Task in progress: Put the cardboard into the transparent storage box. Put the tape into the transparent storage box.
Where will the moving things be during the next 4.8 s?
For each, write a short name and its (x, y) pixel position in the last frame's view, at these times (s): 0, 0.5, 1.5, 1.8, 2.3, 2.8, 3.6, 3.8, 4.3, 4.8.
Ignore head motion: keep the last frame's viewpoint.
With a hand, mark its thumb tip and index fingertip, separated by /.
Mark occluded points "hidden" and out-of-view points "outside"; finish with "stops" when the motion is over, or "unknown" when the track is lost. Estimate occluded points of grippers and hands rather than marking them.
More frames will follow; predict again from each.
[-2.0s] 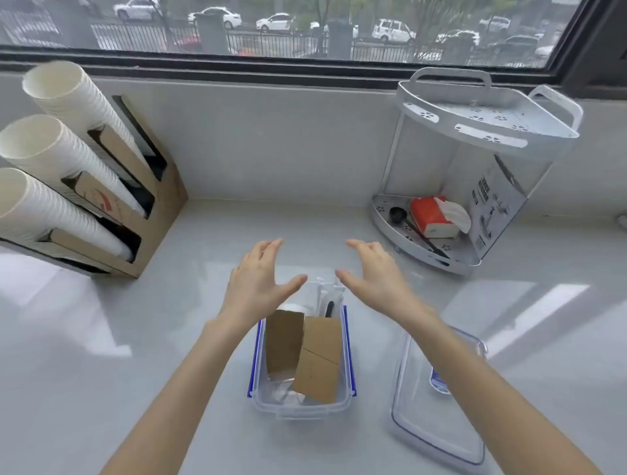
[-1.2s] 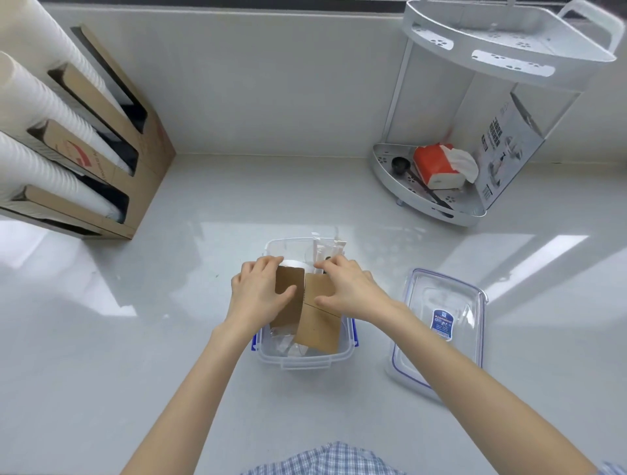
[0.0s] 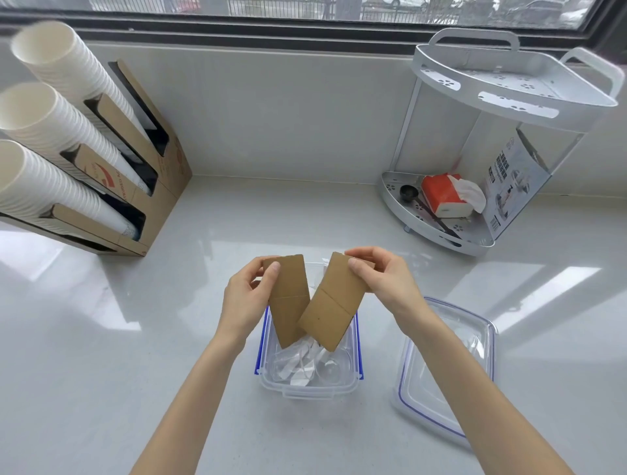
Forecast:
brown cardboard sleeve: (288, 299) (309, 317) (264, 320) (268, 333) (268, 336) (270, 337) (269, 363) stops
brown cardboard sleeve: (334, 301) (314, 315) (270, 320) (271, 333) (271, 336) (273, 337) (274, 363) stops
small clear plastic cup: hidden hidden hidden hidden hidden hidden (303, 323) (331, 300) (343, 316) (344, 326)
small clear plastic cup: (332, 368) (332, 368) (332, 368) (332, 368) (332, 368) (332, 368) (332, 368) (332, 368) (335, 366) (320, 343)
left hand: (276, 261)/(288, 261) (313, 269)/(326, 253) (271, 293)/(272, 275) (278, 302)/(281, 291) (276, 310)/(274, 297) (276, 320)/(275, 298) (266, 301)/(266, 291) (288, 316)/(295, 309) (327, 361)/(341, 336) (309, 327)/(322, 327)
right hand: (348, 259)/(343, 254) (314, 254)/(314, 257) (282, 316)/(272, 300) (279, 330)/(267, 320) (264, 334)/(262, 321) (268, 342)/(270, 332) (320, 308)/(302, 302) (343, 290)/(330, 286) (358, 303)/(344, 304) (351, 311)/(339, 318)

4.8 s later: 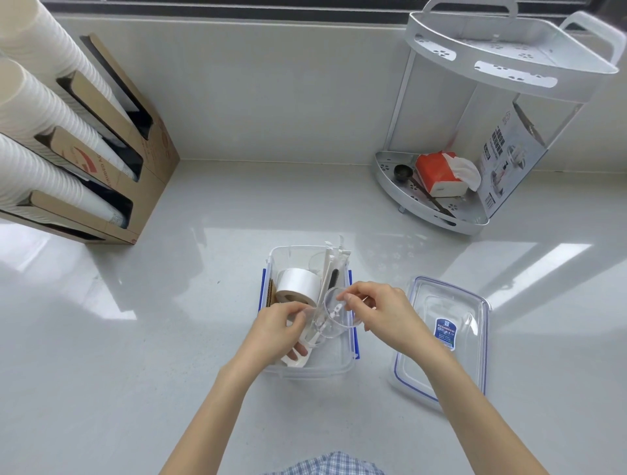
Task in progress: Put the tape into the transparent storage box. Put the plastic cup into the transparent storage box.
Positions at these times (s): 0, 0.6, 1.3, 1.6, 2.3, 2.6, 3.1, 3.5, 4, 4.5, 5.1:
white tape roll: (297, 287) (297, 287) (297, 287) (297, 287) (297, 287) (297, 287) (297, 287) (299, 286) (301, 275) stops
small clear plastic cup: (339, 308) (322, 318) (294, 286) (285, 280) (297, 287) (308, 294) (313, 293) (338, 274) (340, 276) (335, 277) (334, 281)
small clear plastic cup: (315, 325) (315, 322) (292, 287) (282, 280) (294, 289) (306, 297) (311, 296) (336, 278) (337, 278) (332, 279) (331, 283)
small clear plastic cup: (312, 261) (312, 261) (312, 261) (300, 256) (305, 238) (316, 272) (315, 288) (341, 267) (343, 269) (337, 271) (336, 274)
left hand: (304, 310)/(317, 309) (303, 307)/(320, 303) (301, 295)/(293, 264) (292, 286)/(284, 258) (308, 293)/(298, 267) (319, 304)/(308, 272) (320, 300)/(310, 273) (296, 284)/(298, 259) (291, 268)/(298, 249) (291, 257)/(288, 249) (288, 258)/(292, 247)
right hand: (345, 292)/(333, 300) (334, 301)/(316, 295) (318, 254)/(316, 267) (310, 259)/(311, 273) (321, 245)/(307, 218) (331, 279)/(299, 263) (319, 307)/(303, 297) (346, 283)/(337, 279) (345, 282)/(337, 278) (340, 284)/(330, 278) (339, 286)/(329, 279)

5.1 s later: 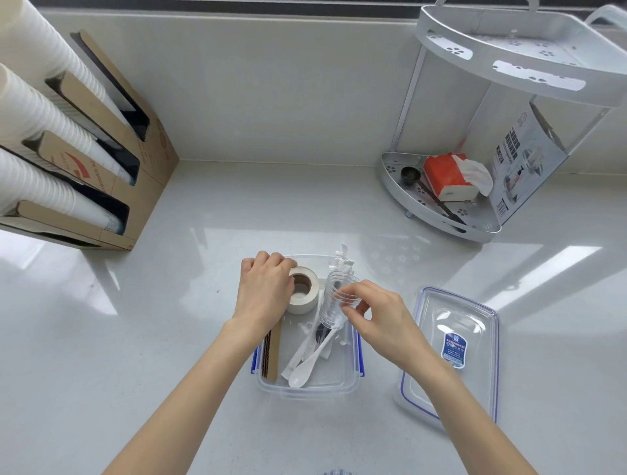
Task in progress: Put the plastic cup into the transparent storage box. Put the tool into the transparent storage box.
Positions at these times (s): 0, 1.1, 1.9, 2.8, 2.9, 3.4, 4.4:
small clear plastic cup: (339, 297) (346, 311) (311, 318) (293, 348) (294, 347) (290, 360) hidden
small clear plastic cup: (336, 303) (342, 318) (310, 323) (293, 352) (294, 352) (290, 365) hidden
small clear plastic cup: (341, 290) (350, 304) (312, 314) (293, 344) (294, 343) (290, 354) hidden
white plastic spoon and black fork: (315, 347) (329, 336) (332, 363) (332, 363) (332, 363) (332, 363) (346, 346)
paper-wrapped straws: (331, 306) (331, 306) (331, 306) (331, 306) (331, 306) (331, 306) (351, 311)
left hand: (290, 270)/(294, 258) (325, 341)/(312, 327) (305, 332)/(299, 284) (305, 363)/(297, 315) (309, 349)/(299, 318) (289, 323)/(296, 301) (347, 306)/(344, 304)
right hand: (344, 303)/(333, 295) (351, 312)/(338, 304) (318, 328)/(304, 321) (302, 353)/(282, 349) (300, 347)/(283, 344) (301, 323)/(289, 314) (351, 307)/(352, 298)

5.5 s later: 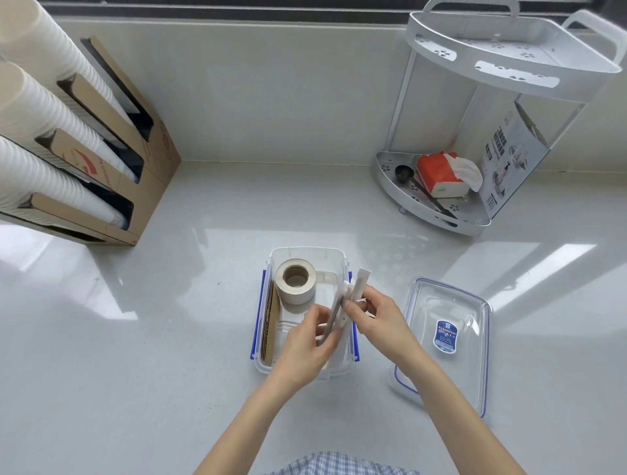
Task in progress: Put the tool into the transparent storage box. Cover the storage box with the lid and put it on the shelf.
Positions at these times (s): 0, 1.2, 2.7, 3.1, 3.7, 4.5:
white plastic spoon and black fork: (332, 318) (299, 303) (307, 306) (314, 324) (312, 334) (316, 334)
paper-wrapped straws: (353, 299) (325, 325) (334, 335) stops
left hand: (340, 326)/(339, 325) (308, 311)/(308, 312) (311, 305)/(310, 311) (317, 304)/(315, 296) (319, 304)/(307, 296) (410, 336)/(398, 320)
right hand: (340, 299)/(338, 301) (328, 290)/(315, 250) (315, 292)/(308, 268) (321, 293)/(313, 268) (330, 289)/(315, 269) (470, 351)/(488, 333)

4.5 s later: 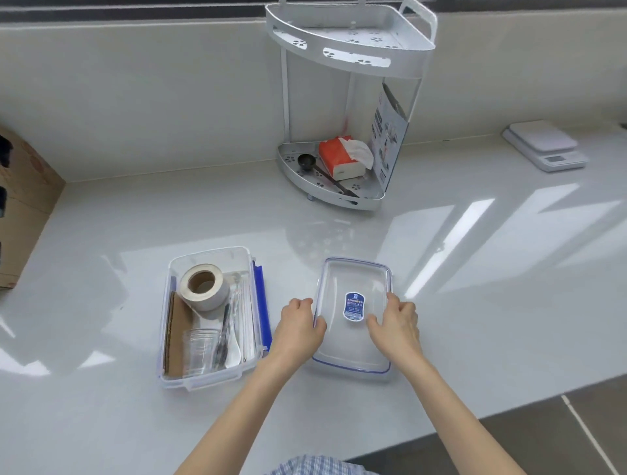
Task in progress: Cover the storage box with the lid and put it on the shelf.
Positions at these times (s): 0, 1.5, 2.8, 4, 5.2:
clear lid with blue seal: (353, 314) (202, 310) (201, 312) (200, 314) outside
transparent storage box with blue clips: (212, 319) (212, 319) (211, 321) (211, 322) (319, 26)
left hand: (318, 314)/(309, 302) (169, 337)/(160, 315) (169, 331)/(160, 312) (173, 330)/(169, 322) outside/(262, 12)
right hand: (373, 315)/(389, 295) (248, 308)/(241, 286) (249, 309)/(259, 294) (242, 318)/(257, 295) outside

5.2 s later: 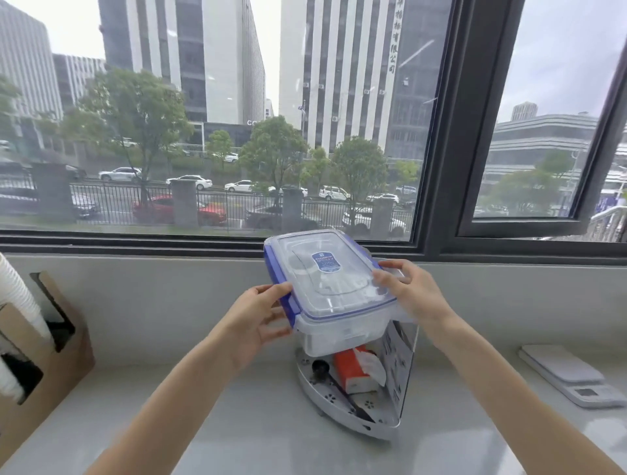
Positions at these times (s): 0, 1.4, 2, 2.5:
clear lid with blue seal: (329, 271) (357, 244) (358, 247) (354, 256)
transparent storage box with blue clips: (333, 297) (359, 262) (360, 265) (355, 271)
left hand: (295, 281)/(296, 284) (349, 249)/(347, 254) (352, 255)/(347, 258) (354, 267)/(347, 273)
right hand: (376, 265)/(376, 259) (391, 240)/(387, 242) (390, 238)/(387, 239) (386, 246)/(381, 247)

